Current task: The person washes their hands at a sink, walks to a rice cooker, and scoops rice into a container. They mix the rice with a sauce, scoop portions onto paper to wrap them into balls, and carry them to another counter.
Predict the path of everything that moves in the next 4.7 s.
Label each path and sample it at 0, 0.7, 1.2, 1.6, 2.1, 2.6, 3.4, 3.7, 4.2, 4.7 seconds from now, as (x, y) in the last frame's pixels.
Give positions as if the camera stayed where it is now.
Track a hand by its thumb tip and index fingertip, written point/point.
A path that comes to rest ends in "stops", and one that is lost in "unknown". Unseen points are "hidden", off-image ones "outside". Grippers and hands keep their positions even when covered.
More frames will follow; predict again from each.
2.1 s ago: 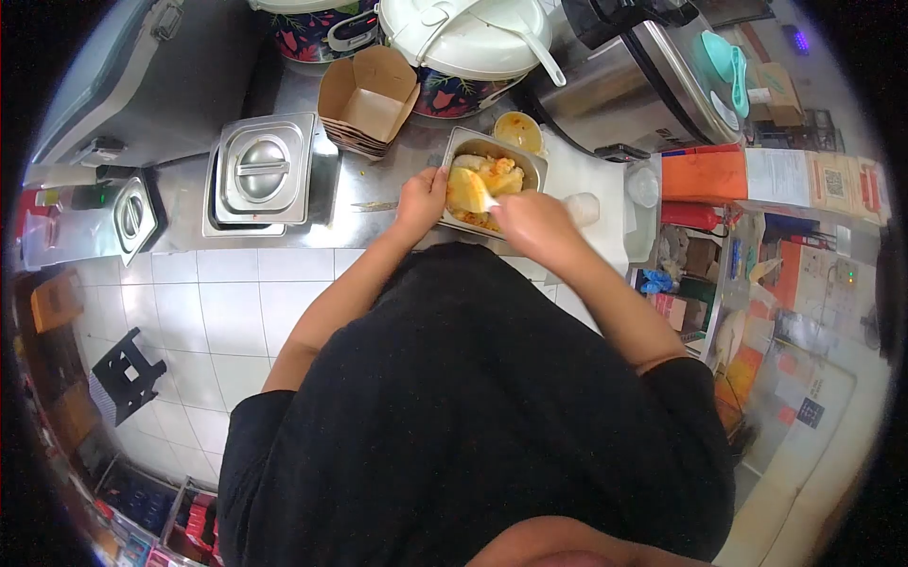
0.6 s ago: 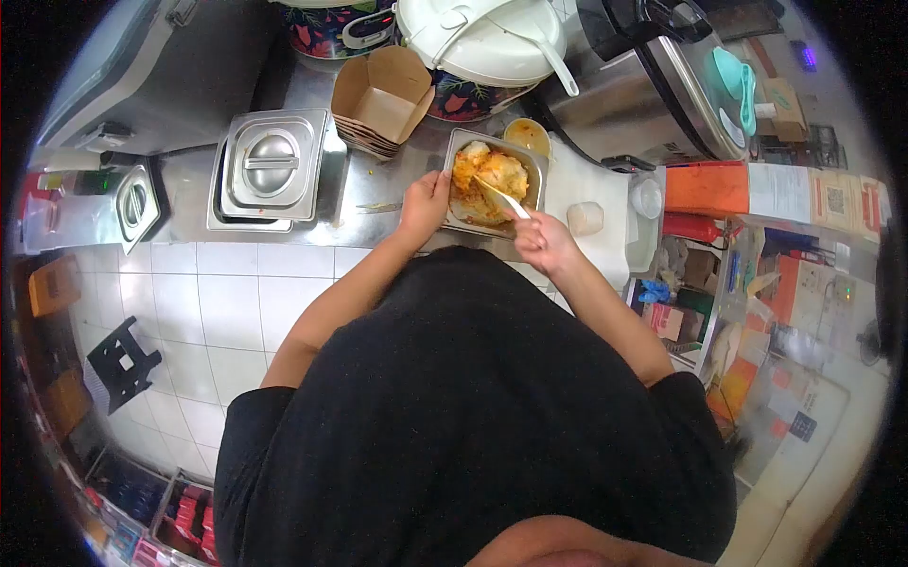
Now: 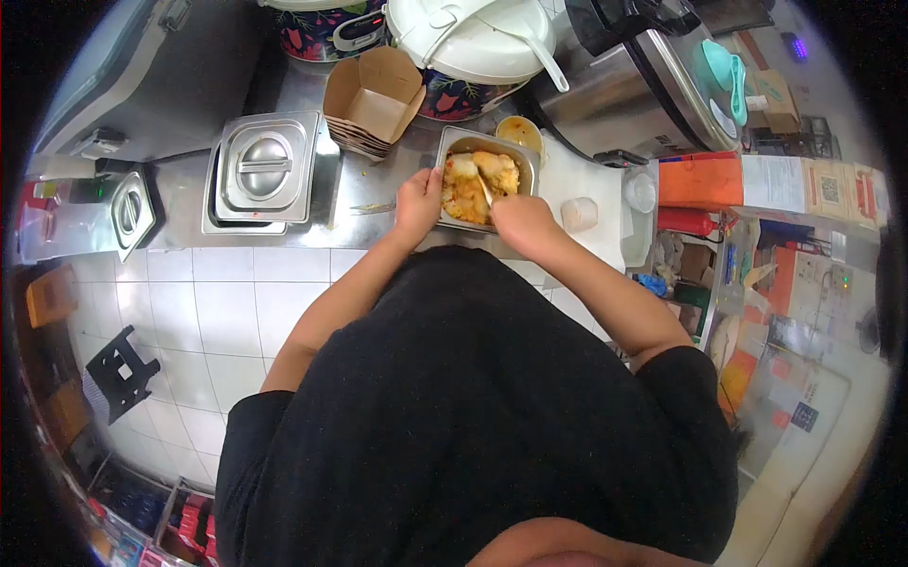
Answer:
white rice paddle with yellow stains: (487, 191) (482, 201) (500, 196) (491, 217) (490, 206) (484, 191) (477, 206) (495, 186) (491, 180) (487, 175)
right hand: (510, 213)/(515, 217) (503, 217)/(509, 219) (513, 215)/(519, 220) (503, 214)/(491, 224) (498, 213)/(509, 218) (515, 215)/(519, 216) (505, 223)/(510, 222) (518, 211)/(520, 211) (504, 188)/(513, 194) (502, 186)/(510, 189)

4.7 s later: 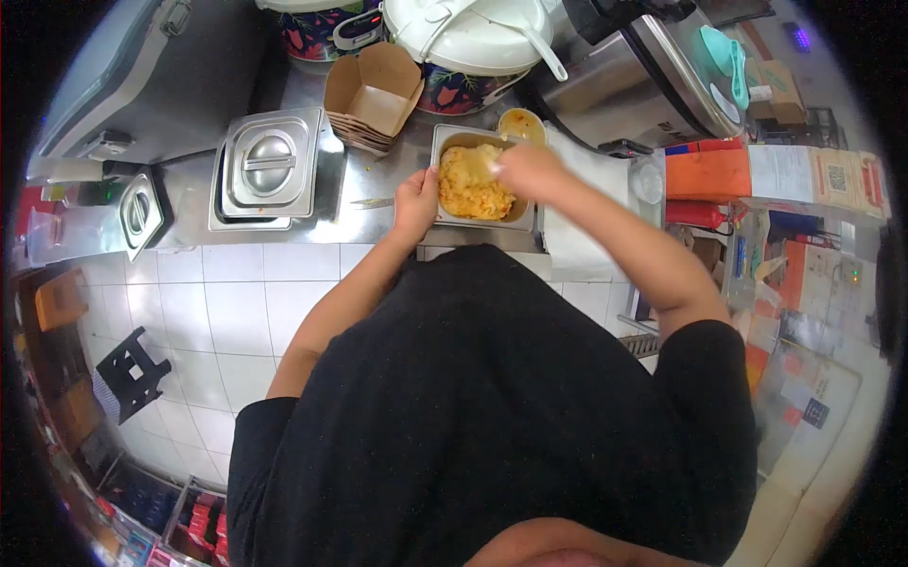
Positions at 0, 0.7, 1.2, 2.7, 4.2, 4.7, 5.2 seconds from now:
white rice paddle with yellow stains: (490, 166) (486, 184) (497, 158) (499, 188) (482, 201) (490, 184) (487, 178)
right hand: (505, 177)/(513, 179) (516, 200)/(520, 202) (517, 180)/(529, 176) (517, 211)/(522, 212) (513, 215)/(518, 214) (509, 204)/(518, 208) (513, 193)/(521, 195)

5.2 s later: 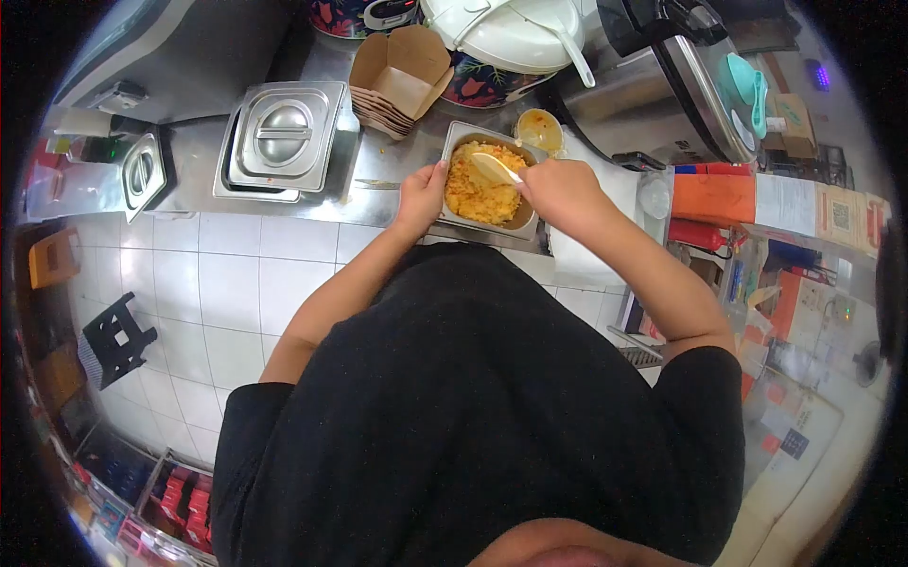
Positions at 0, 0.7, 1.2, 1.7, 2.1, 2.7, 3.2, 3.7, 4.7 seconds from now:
white rice paddle with yellow stains: (505, 173) (476, 186) (474, 193) (483, 192) (477, 194) (488, 185) (508, 175) (519, 213) (501, 191)
right hand: (530, 191)/(537, 194) (498, 210)/(505, 209) (487, 208)/(497, 211) (503, 193)/(511, 190) (502, 210)/(514, 207) (503, 185)/(518, 192) (526, 188)/(537, 188) (524, 218)/(532, 230) (518, 203)/(524, 210)

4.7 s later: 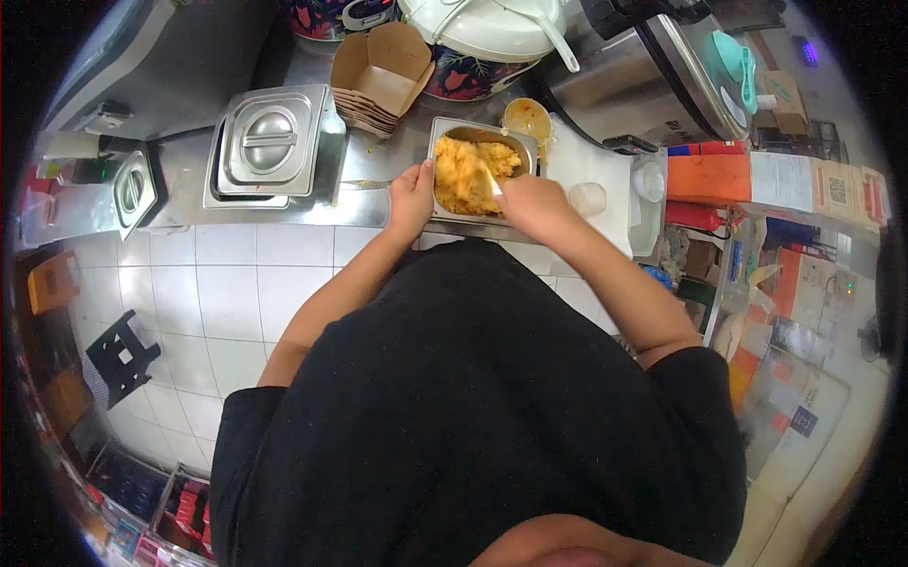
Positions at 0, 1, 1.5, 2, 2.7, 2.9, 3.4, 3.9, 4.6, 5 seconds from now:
open steel pan of rice: (481, 172) (450, 174) (457, 178) (496, 167) stops
white rice paddle with yellow stains: (491, 183) (513, 199) stops
plastic-lined paper cup: (526, 120) (526, 120) (526, 120) (526, 120) (526, 120) (526, 120) (526, 120) (526, 120) (546, 109) (514, 107)
paper-wrapped rice ball: (587, 198) (587, 198) (587, 198) (583, 202) (649, 229) stops
left hand: (428, 161)/(436, 183) (392, 160)/(397, 181) (392, 156)/(400, 179) (437, 143)/(441, 165) (569, 197)/(565, 199) (617, 213)/(616, 206) (585, 225)/(581, 189) (600, 238)/(590, 217) (532, 182)/(536, 176) (465, 103)/(527, 113)
right hand: (508, 194)/(515, 200) (501, 179)/(496, 149) (549, 163)/(576, 127) (584, 219)/(590, 183) (634, 226)/(654, 207) (613, 228)/(613, 210) (596, 226)/(601, 199) (566, 171)/(568, 162) (571, 104)/(566, 104) (611, 99)/(600, 101)

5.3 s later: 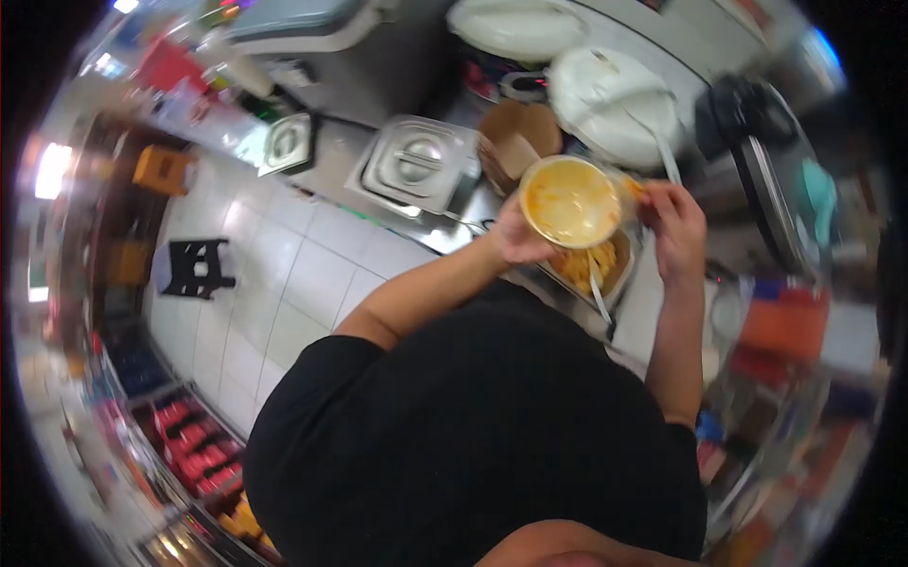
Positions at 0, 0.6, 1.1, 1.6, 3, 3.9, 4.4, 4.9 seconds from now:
white rice paddle with yellow stains: (596, 288) (614, 265) (585, 276) (585, 272) (630, 252) (599, 264) (608, 281) (626, 260)
plastic-lined paper cup: (570, 203) (534, 211) (544, 207) (549, 208) (585, 233) (556, 227) (554, 225) (584, 239)
molded portion of orange rice: hidden hidden hidden hidden (577, 231) (549, 230) (549, 227) (576, 239)
left hand: (532, 176)/(583, 185) (500, 190)/(535, 191) (511, 193)/(541, 192) (517, 191)/(546, 193) (564, 214)/(574, 207) (534, 221)/(536, 202) (530, 214)/(534, 198) (557, 219)/(583, 229)
right hand: (659, 190)/(647, 188) (630, 284)/(630, 288) (586, 276)/(596, 291) (587, 277)/(595, 288) (642, 277)/(638, 287) (599, 280)/(610, 287) (610, 293)/(612, 296) (622, 299)/(627, 294)

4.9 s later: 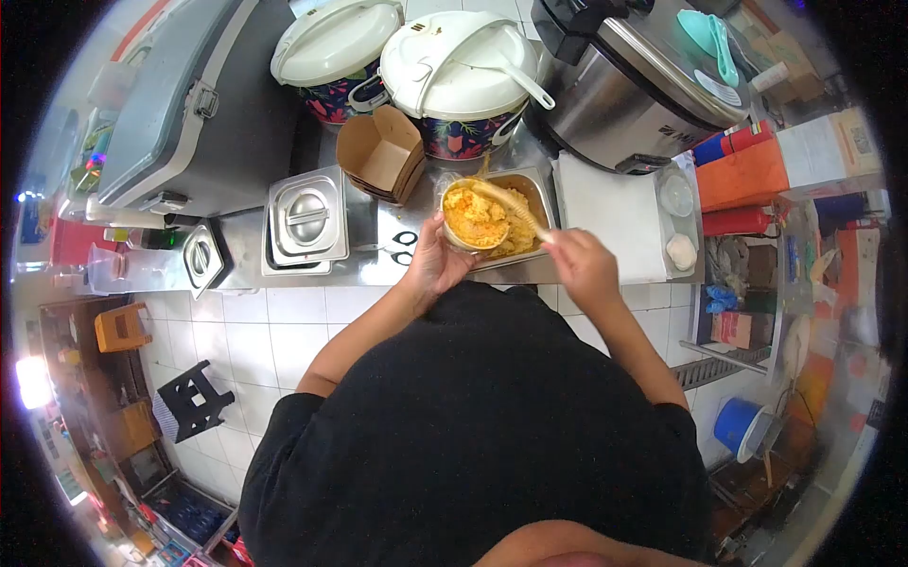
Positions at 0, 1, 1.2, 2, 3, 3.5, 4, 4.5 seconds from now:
white rice paddle with yellow stains: (522, 214) (496, 233) (512, 237) (524, 190) stops
plastic-lined paper cup: (474, 214) (476, 217) (461, 219) (656, 231) (578, 230) stops
white wrapping paper sheet: (613, 217) (613, 217) (613, 217) (613, 217) (605, 224) (614, 225) (601, 247) (612, 241)
molded portion of orange rice: (475, 214) (479, 220) (464, 222) (636, 229) (619, 218) (619, 218) (610, 238) (615, 242)
left hand: (442, 209)/(478, 199) (469, 228)/(453, 192) (456, 233)/(436, 197) (632, 228)/(621, 200) (606, 237)/(606, 204) (602, 243)/(595, 239) (592, 231)/(578, 228) (636, 262)/(639, 238)
right hand: (546, 248)/(551, 240) (518, 247)/(518, 262) (535, 244)/(535, 262) (643, 233)/(641, 228) (637, 265)/(638, 252) (650, 257)/(646, 247) (632, 230)/(634, 228) (626, 212)/(624, 199)

